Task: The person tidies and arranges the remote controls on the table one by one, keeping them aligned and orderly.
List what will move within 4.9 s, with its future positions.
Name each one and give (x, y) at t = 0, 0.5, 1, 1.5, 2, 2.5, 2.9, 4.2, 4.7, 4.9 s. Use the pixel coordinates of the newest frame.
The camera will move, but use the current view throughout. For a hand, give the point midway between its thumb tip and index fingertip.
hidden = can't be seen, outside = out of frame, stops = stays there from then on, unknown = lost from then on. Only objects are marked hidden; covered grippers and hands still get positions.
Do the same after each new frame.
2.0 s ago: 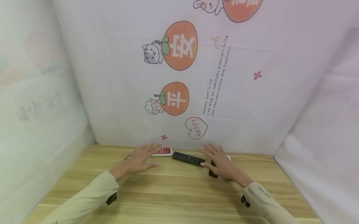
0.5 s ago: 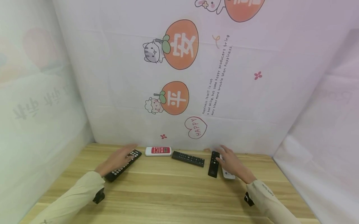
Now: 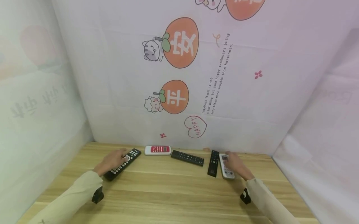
white remote with gray screen: (227, 166) (226, 167) (225, 166) (223, 166) (216, 166) (208, 168) (202, 174) (189, 178) stops
right hand: (229, 157) (232, 162) (232, 161) (230, 160) (222, 160) (214, 162) (208, 167) (195, 170) stops

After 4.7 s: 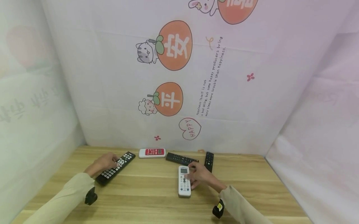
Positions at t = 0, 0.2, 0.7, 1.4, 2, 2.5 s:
right hand: (190, 173) (190, 173) (192, 168) (200, 158) (195, 162) (197, 162)

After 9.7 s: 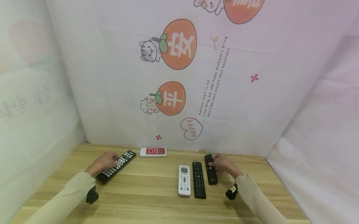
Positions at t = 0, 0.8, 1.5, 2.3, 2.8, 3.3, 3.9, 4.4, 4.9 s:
short black remote: (211, 169) (212, 180) stops
red and white remote: (153, 152) (153, 152) (153, 152) (153, 152) (153, 152) (153, 152) (154, 154) (154, 160) (154, 163)
right hand: (216, 162) (218, 173) stops

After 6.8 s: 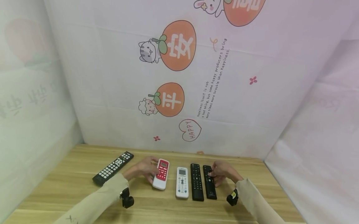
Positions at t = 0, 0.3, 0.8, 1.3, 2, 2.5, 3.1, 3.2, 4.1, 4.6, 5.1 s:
left hand: (162, 168) (163, 170) (164, 172) (165, 174) (165, 173) (161, 170) (153, 161) (151, 159) (134, 151) (123, 158) (123, 162)

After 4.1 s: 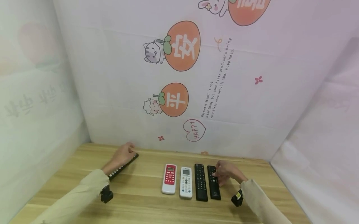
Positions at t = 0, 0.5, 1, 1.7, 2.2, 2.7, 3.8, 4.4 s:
large black remote with white buttons: (121, 168) (120, 166) (120, 168) (124, 169) (124, 170) (129, 169) (143, 168) (149, 170)
left hand: (139, 150) (128, 157) (128, 161) (127, 162) (127, 162) (130, 161) (144, 158) (149, 162)

